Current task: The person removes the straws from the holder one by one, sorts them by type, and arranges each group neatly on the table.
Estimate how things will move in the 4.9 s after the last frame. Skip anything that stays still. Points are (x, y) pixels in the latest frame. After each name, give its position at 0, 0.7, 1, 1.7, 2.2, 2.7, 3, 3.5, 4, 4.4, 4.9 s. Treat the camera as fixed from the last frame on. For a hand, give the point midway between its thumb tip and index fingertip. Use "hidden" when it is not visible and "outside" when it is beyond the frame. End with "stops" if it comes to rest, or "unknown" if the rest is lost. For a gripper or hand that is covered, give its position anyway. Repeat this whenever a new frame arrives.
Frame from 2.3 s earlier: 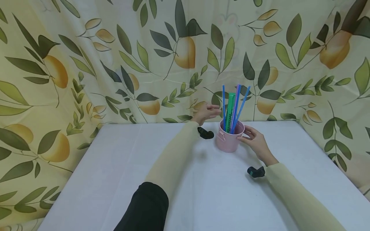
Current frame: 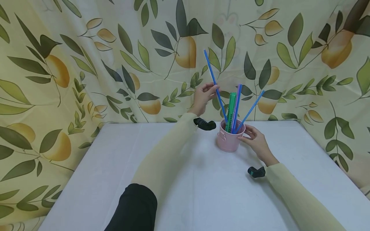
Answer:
blue straw: (216, 86) (203, 105) (202, 116) (184, 127) (171, 136) (158, 144) (155, 144) (155, 148) (155, 150) (156, 151) (160, 146)
left hand: (223, 86) (211, 103) (210, 113) (192, 124) (179, 131) (166, 138) (163, 140) (163, 145) (163, 146) (163, 147) (161, 145)

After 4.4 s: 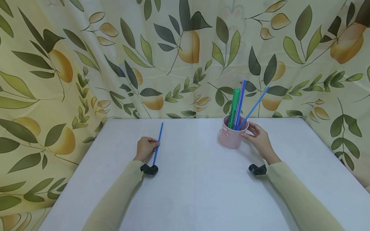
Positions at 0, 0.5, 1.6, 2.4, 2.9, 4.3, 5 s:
left hand: (165, 143) (163, 141) (171, 128) (213, 107) (229, 106) (240, 112) (241, 112)

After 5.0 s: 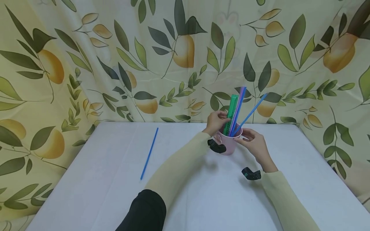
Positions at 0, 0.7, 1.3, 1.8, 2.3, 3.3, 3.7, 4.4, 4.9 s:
green wrapped straw: (230, 114) (228, 115) (227, 115) (224, 107) (218, 98) (203, 116) (196, 127) (168, 136) (149, 139)
left hand: (235, 117) (234, 116) (233, 115) (231, 106) (225, 91) (210, 107) (205, 117) (178, 128) (159, 131)

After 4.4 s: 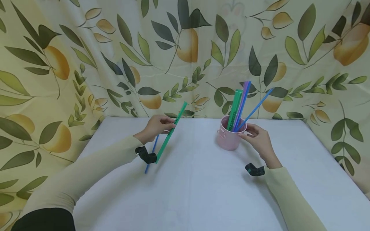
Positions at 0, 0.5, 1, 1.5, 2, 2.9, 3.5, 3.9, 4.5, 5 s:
green wrapped straw: (172, 132) (152, 134) (141, 139) (143, 143) (144, 146) (138, 146) stops
left hand: (182, 124) (163, 126) (150, 130) (153, 136) (154, 138) (148, 138) (147, 133) (153, 126) (167, 123) (184, 119)

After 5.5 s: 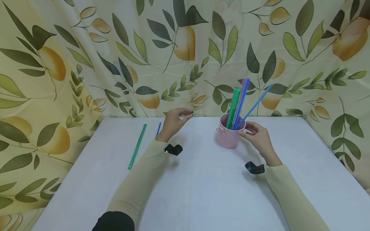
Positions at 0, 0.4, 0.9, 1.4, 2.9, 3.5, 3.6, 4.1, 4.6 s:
purple straw: (241, 103) (241, 103) (241, 103) (241, 103) (252, 104) (253, 105) (252, 103) (248, 94) (244, 75)
left hand: (198, 114) (209, 111) (226, 108) (239, 107) (250, 118) (250, 120) (250, 118) (249, 105) (248, 88)

